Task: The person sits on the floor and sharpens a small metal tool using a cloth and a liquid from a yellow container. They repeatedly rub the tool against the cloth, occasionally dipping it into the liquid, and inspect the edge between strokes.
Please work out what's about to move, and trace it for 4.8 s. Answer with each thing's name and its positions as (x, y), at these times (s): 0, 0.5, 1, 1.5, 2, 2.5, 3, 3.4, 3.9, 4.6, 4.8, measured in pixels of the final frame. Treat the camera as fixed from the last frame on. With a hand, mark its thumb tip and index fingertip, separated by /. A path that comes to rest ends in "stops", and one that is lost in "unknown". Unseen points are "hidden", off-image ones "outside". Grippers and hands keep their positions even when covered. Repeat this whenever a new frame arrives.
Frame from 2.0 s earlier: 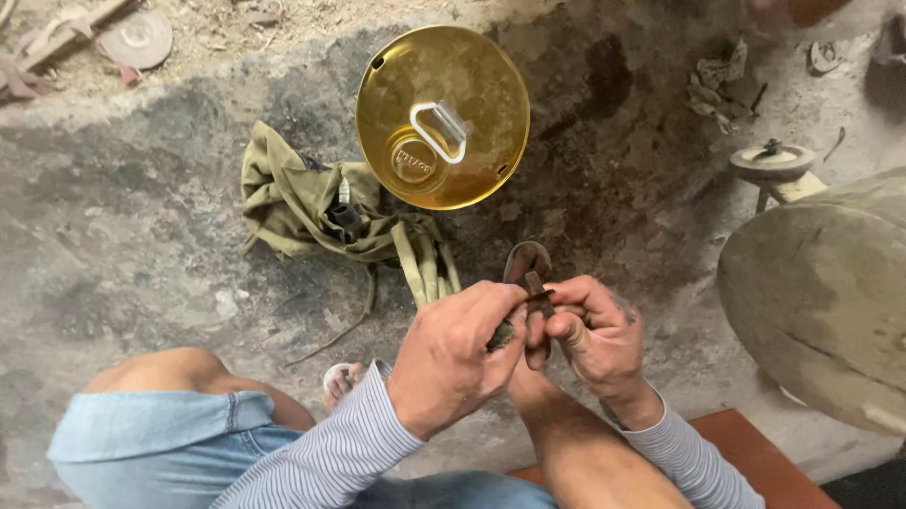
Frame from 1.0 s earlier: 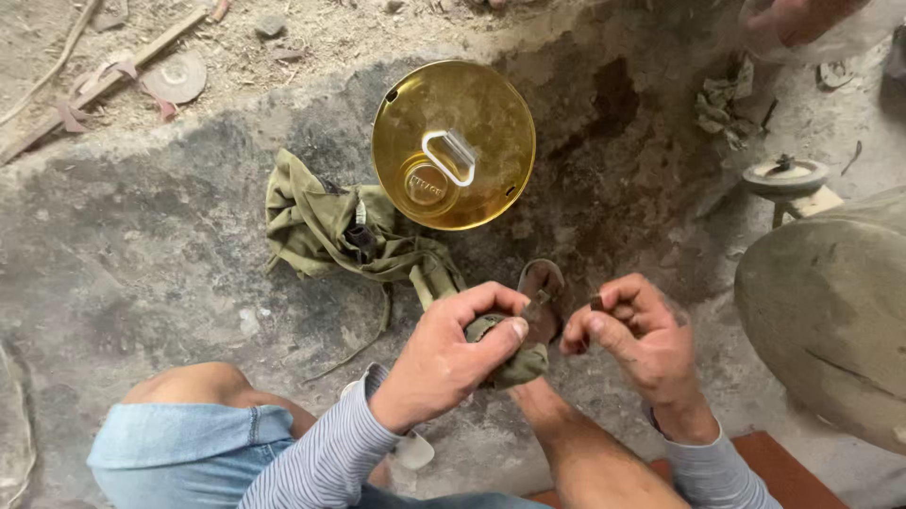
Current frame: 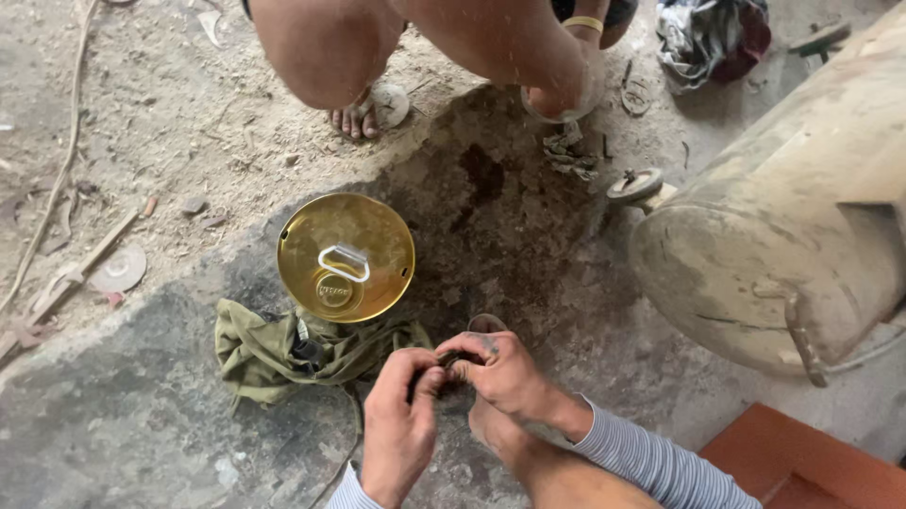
small dark metal blade: hidden hidden hidden (526, 310) (511, 323) (495, 336) (480, 349) (472, 380) (482, 375) (484, 355) (485, 350)
left hand: (432, 371)/(431, 365) (441, 375)/(438, 372) (425, 364)/(432, 381) (442, 373)/(452, 379) (439, 369)/(445, 375) (449, 376)/(449, 385) (453, 387)/(441, 388) (450, 405)/(446, 390) (467, 396)/(432, 380) (463, 397)/(467, 382) (459, 399)/(467, 403)
right hand: (448, 370)/(438, 357) (455, 396)/(454, 390) (504, 395)/(508, 391) (532, 323)/(511, 313) (468, 399)/(466, 376) (480, 394)/(478, 391) (510, 342)/(497, 343) (496, 380)/(494, 379) (514, 361)/(521, 378) (488, 389)/(497, 394) (489, 388)/(500, 395)

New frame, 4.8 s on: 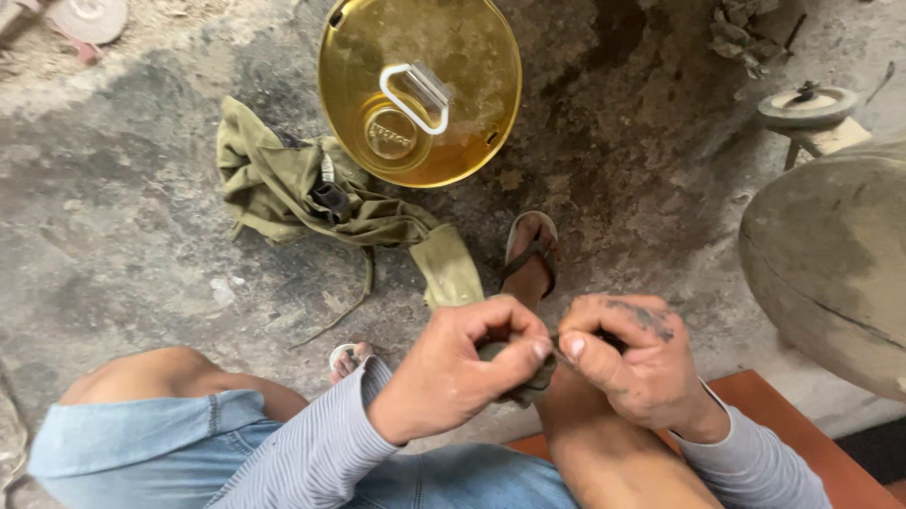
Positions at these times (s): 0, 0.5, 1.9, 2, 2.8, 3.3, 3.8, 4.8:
olive green cloth: (354, 216) (360, 221) (360, 210) (361, 210) (366, 211) (369, 211) (369, 227) (382, 228)
small dark metal blade: (591, 294) (600, 278) (588, 265) (587, 264) (586, 267) (589, 265) (594, 268) (603, 263)
small dark metal blade: hidden (533, 320) (525, 315) (523, 315) (522, 316) (521, 310) (513, 294) (519, 306)
left hand: (541, 347)/(542, 349) (517, 330)/(532, 317) (505, 328)/(521, 314) (505, 327)/(521, 313) (504, 329)/(519, 313) (506, 319)/(522, 312) (498, 307)/(517, 289) (509, 322)/(515, 316)
right hand: (574, 339)/(578, 347) (682, 248)/(581, 235) (619, 273)/(585, 258) (629, 264)/(579, 238) (658, 249)/(571, 229) (663, 249)/(576, 226) (666, 257)/(578, 229) (679, 244)/(590, 222)

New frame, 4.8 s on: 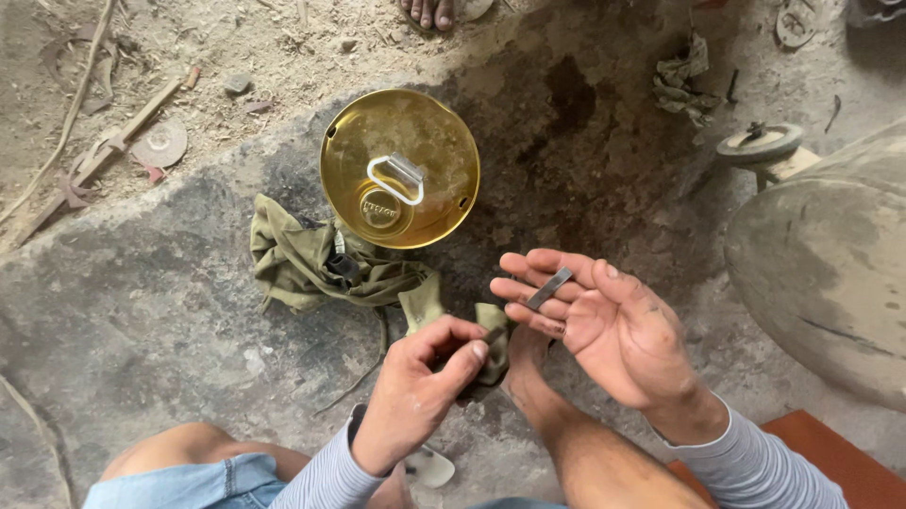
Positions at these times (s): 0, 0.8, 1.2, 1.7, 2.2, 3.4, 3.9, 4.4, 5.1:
olive green cloth: (364, 277) (355, 271) (354, 268) (358, 269) (352, 268) (358, 258) (366, 257) (365, 256) (369, 265)
small dark metal blade: (549, 288) (545, 281) (547, 281) (549, 284) (542, 286) (550, 263) (553, 258) (554, 258) (548, 265)
right hand: (608, 265)/(536, 254) (605, 261)/(535, 243) (604, 261)/(536, 246) (571, 295)/(540, 246) (559, 292)/(538, 259) (616, 232)/(533, 230) (620, 230)/(538, 225) (619, 230)/(537, 226) (611, 236)/(532, 230)

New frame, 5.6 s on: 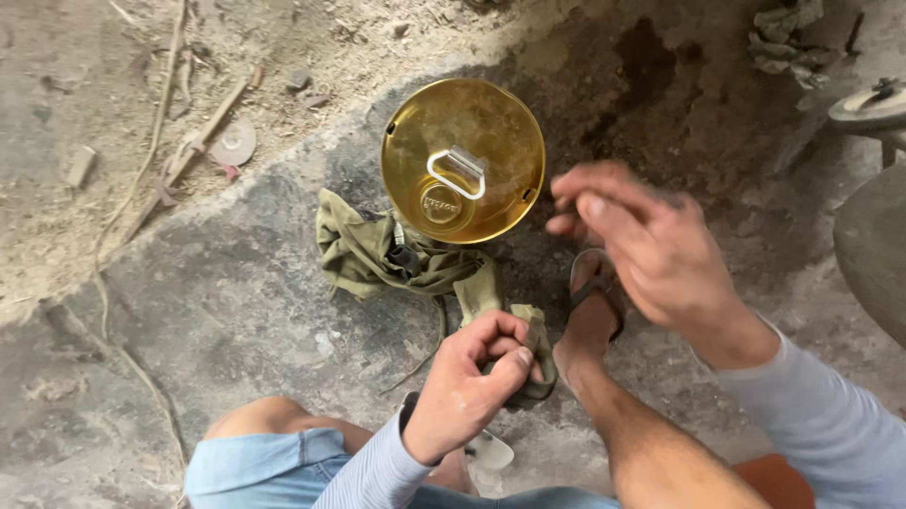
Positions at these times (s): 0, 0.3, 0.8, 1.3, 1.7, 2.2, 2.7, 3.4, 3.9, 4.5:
olive green cloth: (422, 269) (417, 276) (413, 279) (419, 277) (415, 286) (413, 280) (411, 271) (387, 272) (374, 272) (366, 275)
small dark metal blade: (561, 193) (538, 154) (489, 100) (471, 106) stops
small dark metal blade: hidden hidden hidden (533, 338) (540, 345) (550, 355) (560, 352) (561, 348) (553, 349) (547, 353)
left hand: (523, 362)/(528, 352) (525, 362)/(528, 352) (529, 363)/(532, 357) (524, 361)/(527, 357) (542, 378)/(555, 382) (528, 357)/(544, 350) (527, 354)/(557, 356) (523, 349)/(561, 350) (513, 350)/(552, 354) (508, 351)/(547, 356)
right hand: (596, 209)/(567, 190) (542, 134)/(537, 125) (495, 74)/(489, 71) (603, 180)/(584, 182) (569, 385)/(563, 361) (579, 350)/(562, 341) (601, 347)/(579, 341) (610, 335)/(584, 332) (603, 330)/(575, 332) (595, 337)/(570, 336)

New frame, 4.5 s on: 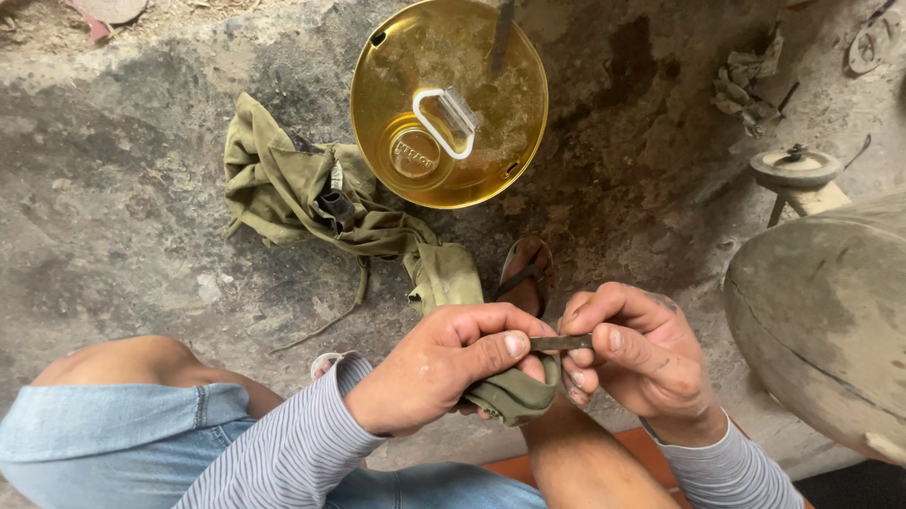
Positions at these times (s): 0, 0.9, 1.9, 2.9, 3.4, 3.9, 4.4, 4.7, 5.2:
olive green cloth: (361, 226) (292, 271) (350, 199) (373, 188) (368, 206) stops
small dark metal blade: (559, 344) hidden hidden hidden hidden hidden hidden (552, 336) (543, 325)
left hand: (523, 339)/(555, 346) (523, 351)/(503, 351) (517, 281)/(506, 277) (556, 278)/(545, 270) (514, 245)/(513, 239) (527, 288)/(528, 278) (538, 315)/(540, 318) (556, 315)/(552, 323) (548, 302)/(542, 314)
right hand: (615, 333)/(584, 329) (521, 334)/(519, 326) (597, 228)/(599, 212) (609, 240)/(591, 236) (675, 172)/(656, 169) (903, 31)/outside (839, 67)/(854, 43) (818, 86)/(841, 72) (781, 81)/(769, 90)

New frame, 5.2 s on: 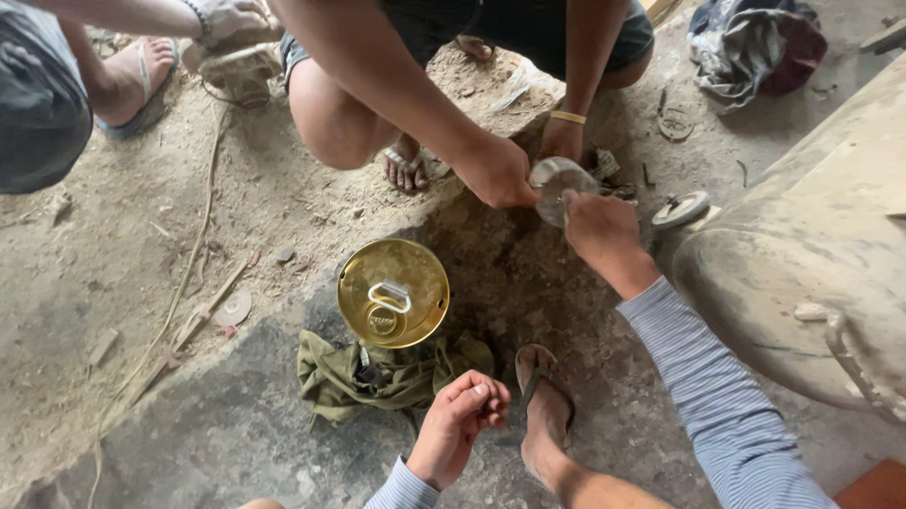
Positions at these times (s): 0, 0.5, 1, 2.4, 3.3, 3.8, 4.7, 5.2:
small dark metal blade: hidden hidden hidden hidden (568, 247) (510, 376) (493, 372) (488, 370)
small dark metal blade: (491, 404) hidden hidden hidden hidden (481, 361) (468, 353) (461, 351)
left hand: (484, 385)/(489, 397) (491, 394)/(498, 402) (486, 392)/(492, 397) (487, 389)/(492, 392) (479, 384)/(488, 386) (474, 367)/(478, 360) (465, 366)/(463, 360) (462, 362)/(463, 359)
right hand: (570, 202)/(576, 207) (562, 194)/(554, 189) (559, 196)/(551, 187) (567, 221)/(554, 202) (571, 259)/(579, 265) (517, 348)/(510, 359) (496, 377)/(480, 358) (490, 376)/(476, 359)

